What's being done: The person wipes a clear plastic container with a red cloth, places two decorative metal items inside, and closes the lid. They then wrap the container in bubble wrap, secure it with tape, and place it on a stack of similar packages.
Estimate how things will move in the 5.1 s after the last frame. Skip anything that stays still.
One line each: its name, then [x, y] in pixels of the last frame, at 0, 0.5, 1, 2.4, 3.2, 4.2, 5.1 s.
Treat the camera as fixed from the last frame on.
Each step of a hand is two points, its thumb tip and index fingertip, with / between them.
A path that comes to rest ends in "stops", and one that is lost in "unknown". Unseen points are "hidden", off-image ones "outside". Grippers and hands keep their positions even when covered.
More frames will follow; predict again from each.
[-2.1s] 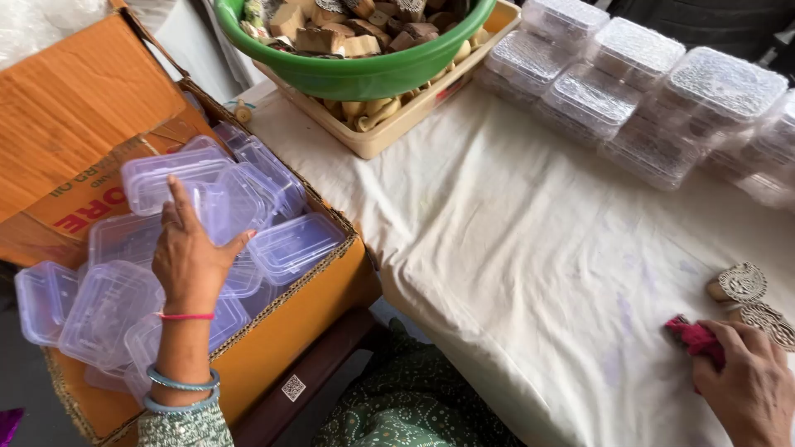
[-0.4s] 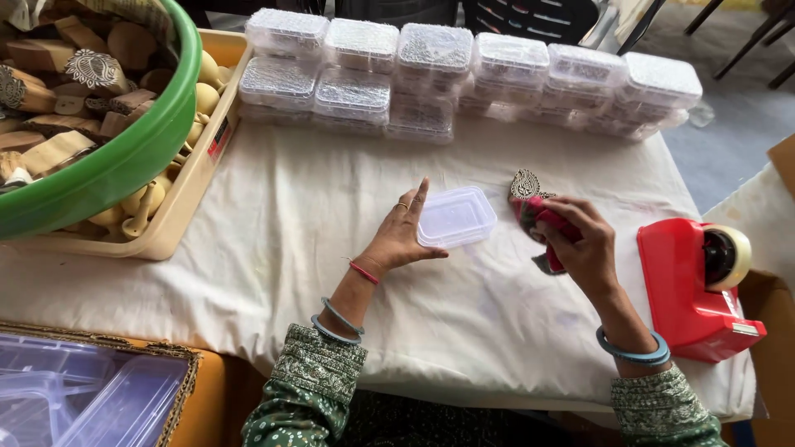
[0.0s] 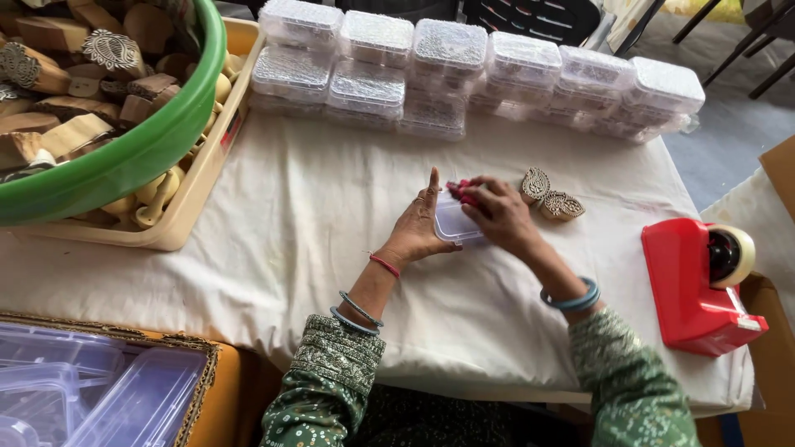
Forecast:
clear hinged plastic container: [457, 217] [458, 220] [480, 218] [458, 211] [485, 236] [489, 239] [497, 227]
red knitted cloth: [465, 194] [474, 202] [536, 214] [552, 247] [502, 204] [479, 204] [517, 216]
left hand: [461, 252]/[432, 166] [457, 252]/[437, 166] [463, 259]/[453, 175] [431, 169]/[442, 176] [461, 187]/[484, 191] [461, 187]/[483, 200] [464, 188]/[484, 183]
right hand: [466, 210]/[462, 194] [473, 205]/[470, 194] [526, 208]/[519, 197] [540, 244]/[531, 231] [497, 200]/[500, 182] [487, 215]/[483, 195] [516, 200]/[518, 180]

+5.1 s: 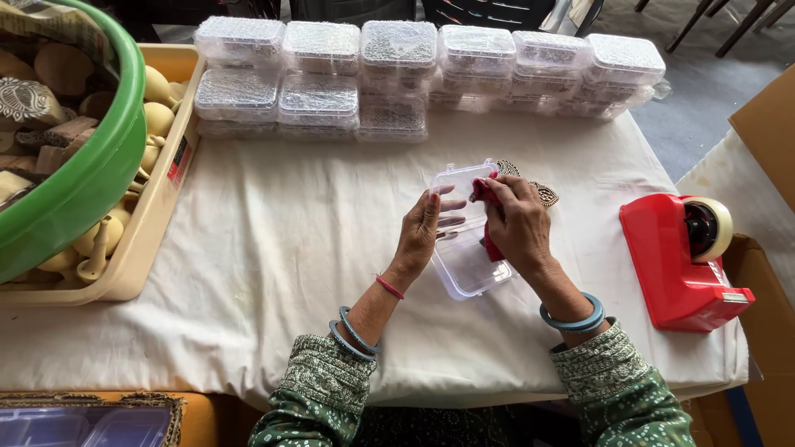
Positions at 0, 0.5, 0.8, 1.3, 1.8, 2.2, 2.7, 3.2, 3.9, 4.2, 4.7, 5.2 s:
clear hinged plastic container: [470, 232] [461, 237] [462, 240] [462, 212] [434, 206] [460, 198] [447, 186] [465, 192] [460, 192] [456, 191] [455, 183] [451, 186]
red knitted cloth: [489, 217] [439, 233] [489, 212] [445, 235] [461, 222] [475, 218] [439, 226] [455, 230] [436, 252] [457, 216] [437, 234] [473, 240]
left hand: [431, 195]/[453, 186] [421, 191]/[443, 179] [426, 191]/[448, 182] [437, 195]/[448, 172] [415, 181]/[418, 167] [437, 196]/[445, 193] [423, 190]/[438, 202] [446, 205]/[447, 193] [433, 196]/[435, 199] [435, 196]/[431, 204] [434, 195]/[432, 190] [422, 196]/[434, 196]
right hand: [487, 201]/[486, 180] [458, 244]/[440, 235] [492, 209]/[487, 186] [449, 244]/[438, 232] [462, 232]/[466, 214] [472, 220]/[483, 204] [444, 241]/[436, 224] [460, 231]/[468, 220] [439, 270]/[429, 261] [461, 238]/[459, 212] [438, 253]/[429, 237] [482, 227]/[474, 201]

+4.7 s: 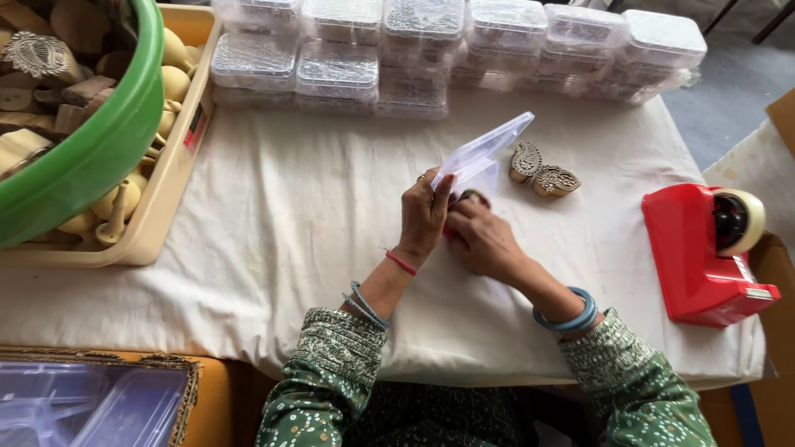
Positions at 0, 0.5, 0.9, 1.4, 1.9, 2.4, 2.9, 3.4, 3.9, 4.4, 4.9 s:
clear hinged plastic container: [475, 168] [470, 171] [468, 169] [482, 175] [487, 174] [400, 153] [414, 152] [465, 168] [508, 225] [475, 189] [420, 159]
red knitted cloth: [453, 220] [489, 227] [454, 253] [474, 225] [467, 234] [484, 242] [455, 226] [526, 195] [490, 250] [524, 208] [494, 216]
left hand: [453, 179]/[450, 174] [439, 180]/[451, 181] [442, 174]/[460, 178] [464, 183]/[458, 195] [464, 188]/[466, 179] [372, 159]/[394, 155] [383, 169]/[411, 169] [433, 165]/[454, 179] [484, 203]/[491, 180] [453, 175]/[454, 155] [391, 165]/[406, 158]
right hand: [453, 238]/[444, 222] [499, 214]/[492, 187] [454, 245]/[438, 221] [481, 229]/[486, 185] [467, 236]/[476, 223] [493, 245]/[477, 229] [457, 245]/[460, 217] [545, 175]/[525, 173] [550, 180]/[524, 174] [536, 181]/[520, 175] [488, 211]/[494, 201]

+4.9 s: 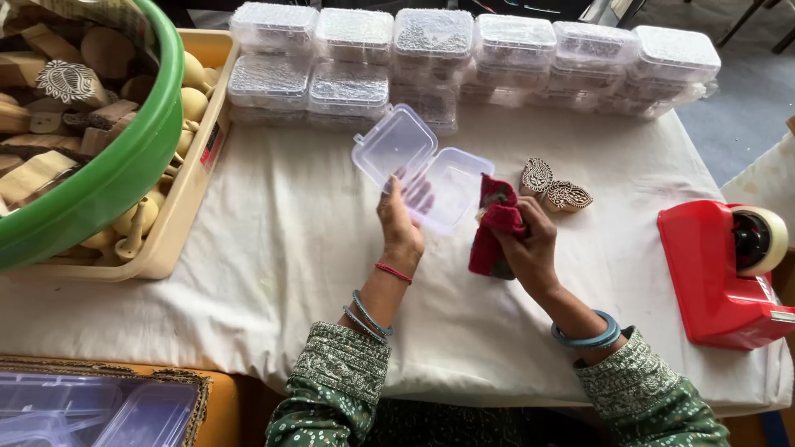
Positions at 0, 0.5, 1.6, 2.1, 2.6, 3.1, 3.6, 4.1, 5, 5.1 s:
clear hinged plastic container: [422, 170] [449, 181] [492, 195] [454, 169] [484, 233] [492, 233] [494, 242] [479, 217] stops
red knitted cloth: [496, 227] [473, 220] [528, 213] [481, 254] [511, 213] [511, 221] [492, 220] [507, 240] [485, 209] [473, 212]
left hand: [393, 175]/[408, 168] [434, 205]/[430, 190] [468, 209]/[484, 213] [422, 181]/[432, 178] [476, 211]/[475, 200] [485, 234]/[478, 195] [489, 241]/[485, 205] [465, 220]/[459, 175] [470, 211]/[463, 178] [465, 194]/[462, 180]
right hand: [489, 223]/[495, 212] [481, 230]/[480, 216] [519, 206]/[530, 191] [479, 253]/[476, 232] [514, 207]/[527, 182] [518, 205]/[510, 181] [494, 203]/[491, 181] [507, 223]/[492, 212] [494, 226]/[484, 211] [488, 232]/[473, 219]

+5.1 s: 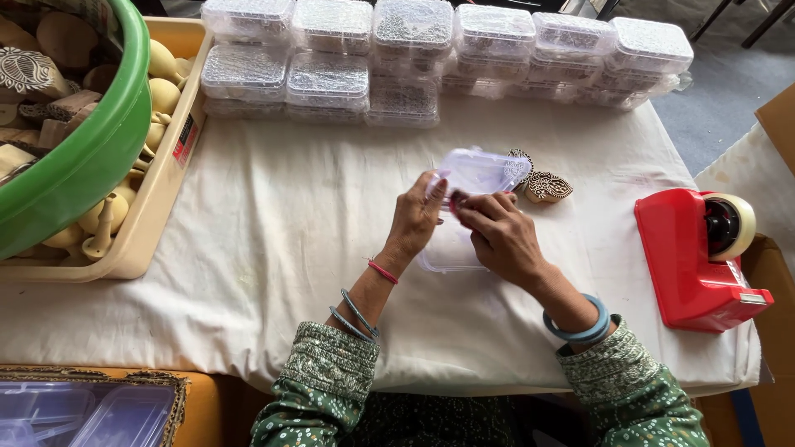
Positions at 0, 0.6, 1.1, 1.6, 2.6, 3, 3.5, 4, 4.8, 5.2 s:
clear hinged plastic container: [470, 205] [475, 211] [473, 202] [437, 176] [433, 171] [447, 174] [458, 175] [453, 177] [470, 170] [472, 173]
red knitted cloth: [458, 202] [469, 244] [495, 238] [501, 212] [455, 234] [464, 220] [471, 231] [521, 262] [535, 270] [543, 264]
left hand: [450, 185]/[447, 170] [425, 174]/[446, 177] [426, 168]/[430, 144] [391, 165]/[410, 164] [427, 189]/[427, 179] [437, 192]/[434, 178] [440, 195]/[448, 184] [434, 178]/[436, 169] [432, 177]/[413, 166] [466, 220]/[438, 176]
right hand: [473, 222]/[459, 210] [521, 178]/[500, 164] [513, 194]/[485, 178] [516, 194]/[506, 179] [455, 236]/[450, 215] [471, 217]/[462, 202] [466, 228]/[465, 217] [517, 219]/[516, 215] [506, 202]/[507, 195] [550, 173]/[553, 166]

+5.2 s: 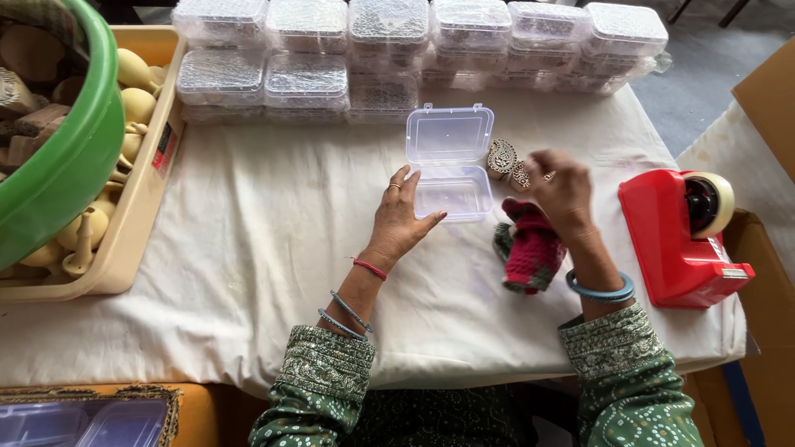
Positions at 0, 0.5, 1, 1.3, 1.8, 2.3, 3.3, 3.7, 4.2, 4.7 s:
carved paisley block: [501, 158] [502, 158] [503, 158] [518, 147] [466, 189] stops
carved leaf-shaped block: [527, 178] [527, 178] [527, 178] [527, 178] [527, 178] [530, 178] [479, 178] [439, 176] [434, 189] [433, 186]
left hand: [446, 215]/[416, 173] [447, 216]/[415, 171] [448, 219]/[417, 168] [447, 219]/[415, 167] [447, 218]/[417, 168] [446, 220]/[418, 169] [436, 223]/[416, 168] [438, 223]/[409, 153] [444, 222]/[415, 163] [437, 205]/[415, 182]
right hand: [527, 164]/[530, 157] [491, 184]/[508, 141] [492, 177]/[507, 149] [514, 167]/[529, 137] [468, 210]/[477, 182] [524, 198]/[532, 156] [480, 197]/[476, 148] [430, 186]/[456, 169] [456, 181]/[464, 169] [462, 210]/[469, 178]

